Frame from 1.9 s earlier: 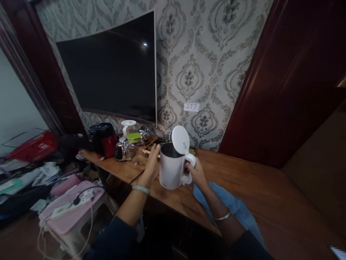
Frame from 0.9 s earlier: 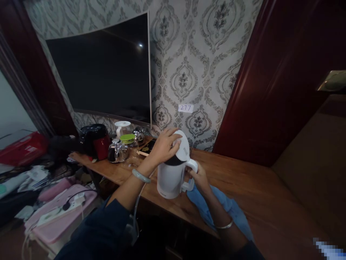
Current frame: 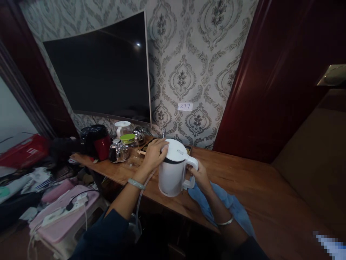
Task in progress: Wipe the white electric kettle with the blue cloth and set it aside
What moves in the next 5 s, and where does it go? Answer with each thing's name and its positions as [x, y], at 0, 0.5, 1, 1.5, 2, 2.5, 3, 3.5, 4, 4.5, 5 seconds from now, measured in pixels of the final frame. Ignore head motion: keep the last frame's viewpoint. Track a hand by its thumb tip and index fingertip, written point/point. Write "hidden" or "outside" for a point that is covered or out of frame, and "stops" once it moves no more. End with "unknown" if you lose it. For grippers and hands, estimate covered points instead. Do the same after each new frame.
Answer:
blue cloth: [223, 205] [223, 205] [223, 205] [223, 205] [223, 205] [224, 204] [217, 188] [198, 217] [194, 208] [191, 215] [192, 213]
left hand: [166, 147]/[170, 144] [164, 149]/[168, 146] [164, 150]/[168, 147] [164, 151]/[167, 149] [159, 156]/[159, 145] [162, 178]/[155, 167] [185, 195]/[187, 189] [197, 207]/[194, 189] [190, 190]/[191, 173] [184, 208]/[190, 193] [188, 195]/[188, 178]
right hand: [188, 168]/[188, 165] [188, 167]/[188, 165] [189, 168]/[188, 165] [188, 167]/[188, 165] [194, 175]/[194, 161] [214, 196]/[208, 187] [220, 180]/[218, 174] [199, 216]/[197, 201] [199, 176]/[195, 170] [196, 177]/[193, 175] [194, 178]/[192, 175]

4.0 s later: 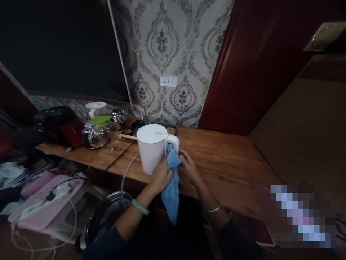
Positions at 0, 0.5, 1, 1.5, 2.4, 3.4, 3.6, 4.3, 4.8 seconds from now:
blue cloth: [172, 184] [170, 190] [172, 188] [170, 188] [170, 191] [202, 189] [203, 187] [199, 188] [181, 177]
left hand: [171, 168]/[173, 152] [166, 184]/[172, 171] [170, 172]/[170, 157] [166, 178]/[168, 163] [166, 178]/[169, 161] [176, 159]/[174, 148] [178, 147]/[177, 142] [168, 154]/[175, 159] [151, 151]/[158, 159]
right hand: [179, 154]/[176, 149] [177, 155]/[174, 154] [175, 157]/[174, 154] [175, 157]/[173, 156] [175, 157]/[174, 156] [207, 169]/[206, 167] [205, 165]/[207, 160] [200, 169]/[202, 161] [183, 166]/[183, 153]

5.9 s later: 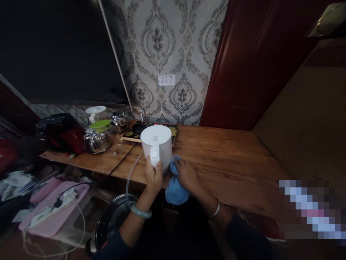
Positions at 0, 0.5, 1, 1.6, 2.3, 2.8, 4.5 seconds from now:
white electric kettle: [157, 148] [156, 149] [154, 151] [153, 152] [150, 154] [153, 155] [169, 156]
blue cloth: [177, 185] [212, 180] [210, 188] [146, 198] [149, 178] [142, 169] [143, 154]
left hand: [161, 160]/[157, 161] [160, 159]/[161, 166] [159, 158]/[161, 168] [143, 194]/[140, 180] [151, 177]/[155, 170] [140, 152]/[138, 144] [129, 132]/[137, 132]
right hand: [178, 172]/[170, 159] [214, 159]/[207, 149] [210, 172]/[205, 163] [152, 212]/[142, 180] [156, 169]/[154, 166] [156, 167]/[162, 173] [184, 156]/[190, 166]

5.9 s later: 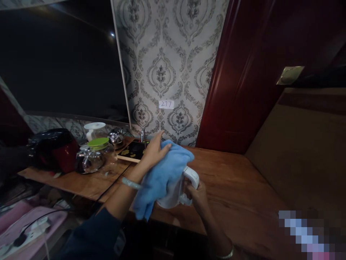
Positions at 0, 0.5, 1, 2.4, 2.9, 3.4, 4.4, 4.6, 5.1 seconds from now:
white electric kettle: [173, 184] [171, 185] [171, 176] [175, 178] [174, 178] [176, 174] [174, 179] [174, 179] [182, 177]
blue cloth: [161, 174] [165, 176] [148, 181] hidden hidden hidden [144, 204] [143, 203] [144, 198]
left hand: [172, 145]/[169, 133] [174, 158]/[173, 162] [149, 148]/[155, 143] unknown
right hand: [183, 180]/[188, 188] [184, 180]/[188, 188] [184, 180]/[188, 187] [192, 178]/[197, 184] [192, 176]/[196, 182] [192, 175]/[197, 183] [191, 176]/[196, 183] [191, 174]/[197, 183] [200, 173]/[203, 180]

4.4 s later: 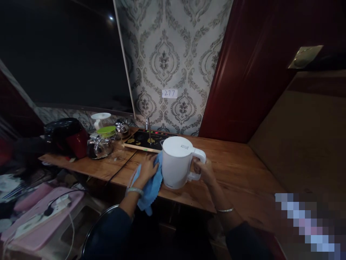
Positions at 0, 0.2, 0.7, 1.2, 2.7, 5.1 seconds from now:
white electric kettle: [177, 163] [178, 163] [190, 162] [240, 144] [269, 122] [259, 120]
left hand: [156, 162]/[157, 156] [157, 165]/[156, 158] stops
right hand: [193, 160]/[197, 167] [193, 159]/[198, 167] [201, 158]/[204, 165] [228, 155]/[228, 159] [260, 141]/[258, 142] [234, 148]/[235, 145]

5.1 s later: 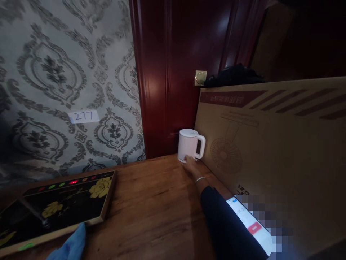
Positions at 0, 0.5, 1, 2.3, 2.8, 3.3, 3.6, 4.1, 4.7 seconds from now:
white electric kettle: [188, 146] [189, 144] [147, 207] stops
blue cloth: hidden hidden outside [144, 242] [144, 242] [144, 242] [144, 242] [152, 252] outside

